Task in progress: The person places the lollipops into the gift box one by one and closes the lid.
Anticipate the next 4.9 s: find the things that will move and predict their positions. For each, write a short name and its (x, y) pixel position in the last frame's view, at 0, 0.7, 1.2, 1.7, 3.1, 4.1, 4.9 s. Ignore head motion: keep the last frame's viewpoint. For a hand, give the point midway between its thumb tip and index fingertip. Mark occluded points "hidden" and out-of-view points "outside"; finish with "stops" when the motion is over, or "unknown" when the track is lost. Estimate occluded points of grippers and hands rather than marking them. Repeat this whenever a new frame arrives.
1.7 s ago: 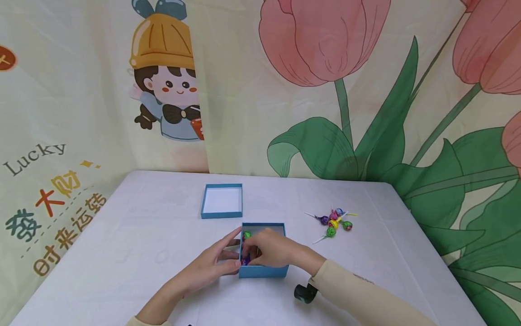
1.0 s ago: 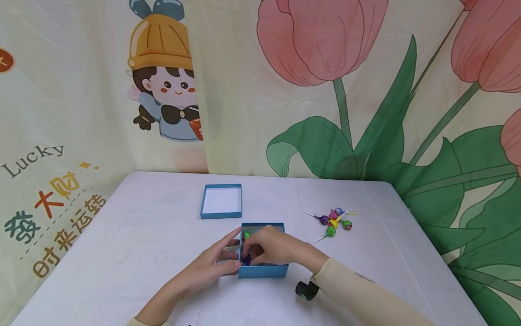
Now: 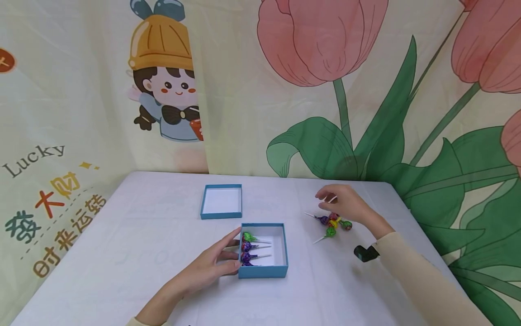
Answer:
blue lollipop with yellow stick: hidden hidden (338, 210) (339, 212) (314, 203) (263, 221) (255, 236)
right hand: (303, 203) (318, 205) (321, 210) (324, 210) (299, 204) (250, 222) (241, 235)

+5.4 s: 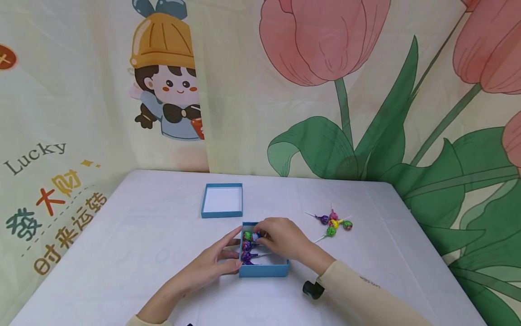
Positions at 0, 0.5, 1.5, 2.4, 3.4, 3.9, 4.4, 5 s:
right hand: (242, 235) (241, 236) (241, 237) (241, 238) (259, 222) (297, 203) (309, 208) (316, 213)

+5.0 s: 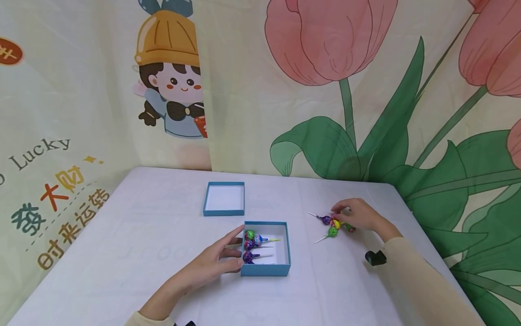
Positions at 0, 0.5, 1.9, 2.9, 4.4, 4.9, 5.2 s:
pink lollipop: (335, 216) (337, 217) (300, 209) (261, 226) (256, 249) stops
right hand: (318, 213) (321, 216) (284, 211) (248, 227) (242, 247) stops

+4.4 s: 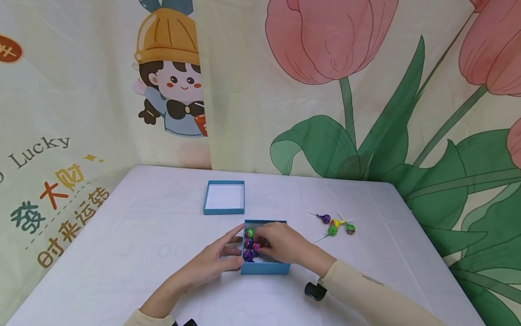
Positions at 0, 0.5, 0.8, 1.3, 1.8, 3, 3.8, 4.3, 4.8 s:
dark purple lollipop: (326, 218) (326, 218) (326, 218) hidden hidden (325, 216) (328, 218) (322, 214) (297, 216)
right hand: (242, 246) (242, 246) (243, 244) (262, 223) (286, 213) (305, 216) (311, 217) (305, 214) (282, 217)

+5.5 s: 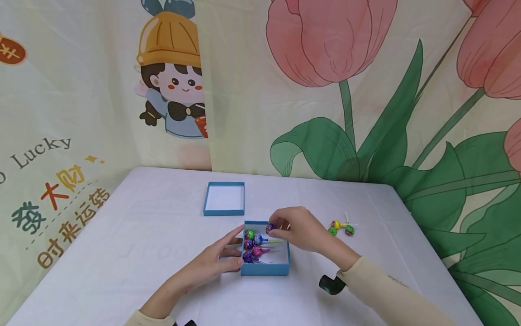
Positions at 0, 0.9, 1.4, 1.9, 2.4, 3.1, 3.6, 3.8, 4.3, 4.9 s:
dark purple lollipop: (269, 228) (258, 245) (256, 255) stops
right hand: (256, 229) (243, 246) (243, 255) (243, 256) (243, 256) (252, 239) (285, 213) (295, 211) (311, 214) (318, 221)

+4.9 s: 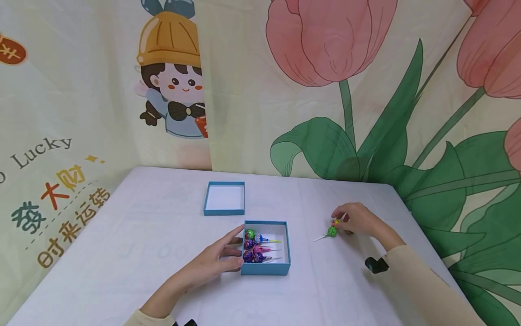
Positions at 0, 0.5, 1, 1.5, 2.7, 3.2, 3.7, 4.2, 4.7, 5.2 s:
yellow lollipop: (335, 222) (336, 224) (333, 219) (309, 215) (263, 221) (263, 232) (261, 238) (262, 240) stops
right hand: (318, 221) (319, 224) (316, 221) (294, 218) (248, 223) (248, 232) (246, 238) (246, 239) (246, 241) (251, 232)

